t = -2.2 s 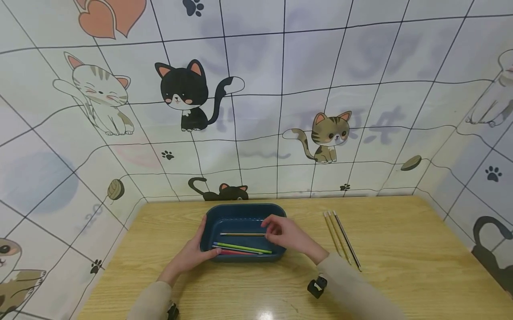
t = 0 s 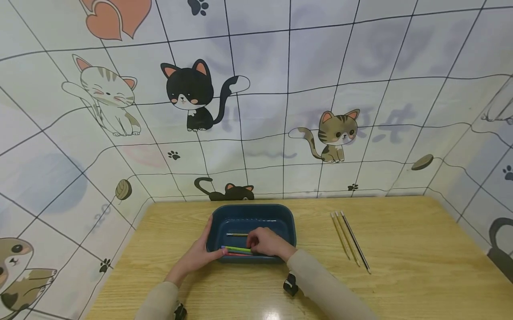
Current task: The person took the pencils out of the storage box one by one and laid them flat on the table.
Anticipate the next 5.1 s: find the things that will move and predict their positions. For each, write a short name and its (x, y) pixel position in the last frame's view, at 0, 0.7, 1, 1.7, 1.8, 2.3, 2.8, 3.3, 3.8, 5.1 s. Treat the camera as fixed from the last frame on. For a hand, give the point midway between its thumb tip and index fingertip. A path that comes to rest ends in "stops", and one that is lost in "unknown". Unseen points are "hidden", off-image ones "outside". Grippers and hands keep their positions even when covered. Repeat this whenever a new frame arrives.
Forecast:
lime green pencil: (248, 251) (250, 248) (249, 245) (250, 237) (250, 234) (255, 227) (278, 228) (305, 233) (330, 237) (363, 239)
right hand: (253, 250) (253, 248) (252, 245) (249, 237) (249, 234) (255, 223) (276, 224) (302, 228) (327, 231) (362, 232)

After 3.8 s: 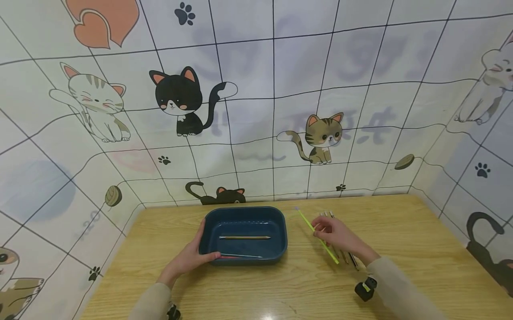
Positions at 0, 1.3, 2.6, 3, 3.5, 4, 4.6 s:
lime green pencil: (317, 236) (349, 236) stops
right hand: (315, 230) (350, 231) (350, 227) (336, 224) (307, 222) (292, 222) (272, 226)

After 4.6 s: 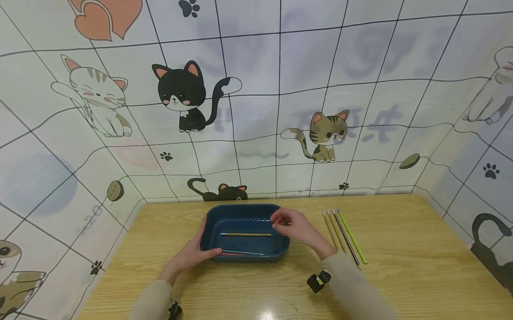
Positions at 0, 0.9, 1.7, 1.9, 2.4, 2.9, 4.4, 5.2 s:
blue pencil: (241, 253) (241, 253) (241, 253) (241, 251) (241, 248) (237, 244) (262, 221) (297, 223)
right hand: (275, 225) (249, 246) (245, 252) (245, 251) (246, 251) (243, 247) (266, 224) (300, 226)

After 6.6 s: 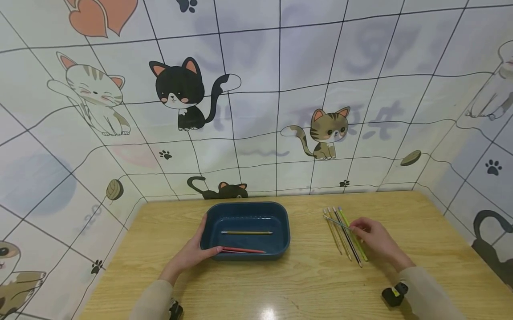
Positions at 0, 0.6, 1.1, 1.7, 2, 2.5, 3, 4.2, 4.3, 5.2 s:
blue pencil: (349, 228) (362, 225) (359, 228) stops
right hand: (354, 228) (368, 223) (363, 228) (361, 230) (361, 226) (332, 223) (302, 225) (249, 239) (247, 242) (239, 249)

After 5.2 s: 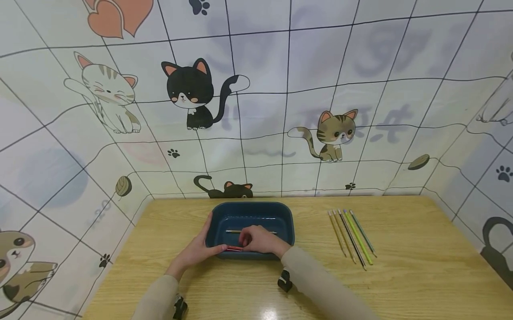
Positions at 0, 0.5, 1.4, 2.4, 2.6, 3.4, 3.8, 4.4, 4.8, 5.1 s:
red pencil with yellow eraser: (244, 249) (245, 248) (240, 234) (257, 220) (265, 217) (308, 220) (332, 225) (356, 228) (365, 230) (368, 231)
right hand: (244, 248) (248, 248) (243, 237) (257, 220) (266, 216) (309, 221) (333, 224) (355, 225) (365, 226) (368, 227)

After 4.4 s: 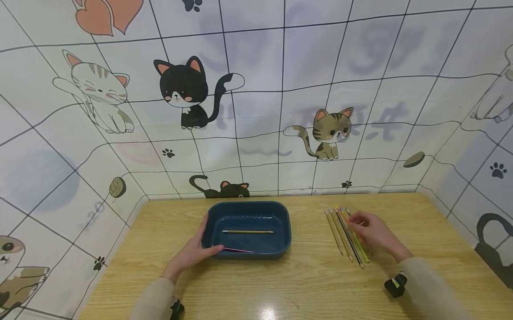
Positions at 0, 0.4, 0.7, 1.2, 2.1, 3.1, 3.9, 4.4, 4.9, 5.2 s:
red pencil with yellow eraser: (353, 227) (362, 228) (365, 229) stops
right hand: (352, 224) (362, 224) (365, 225) (366, 226) (356, 221) (312, 233) (288, 237) (267, 240) (253, 242) (247, 244)

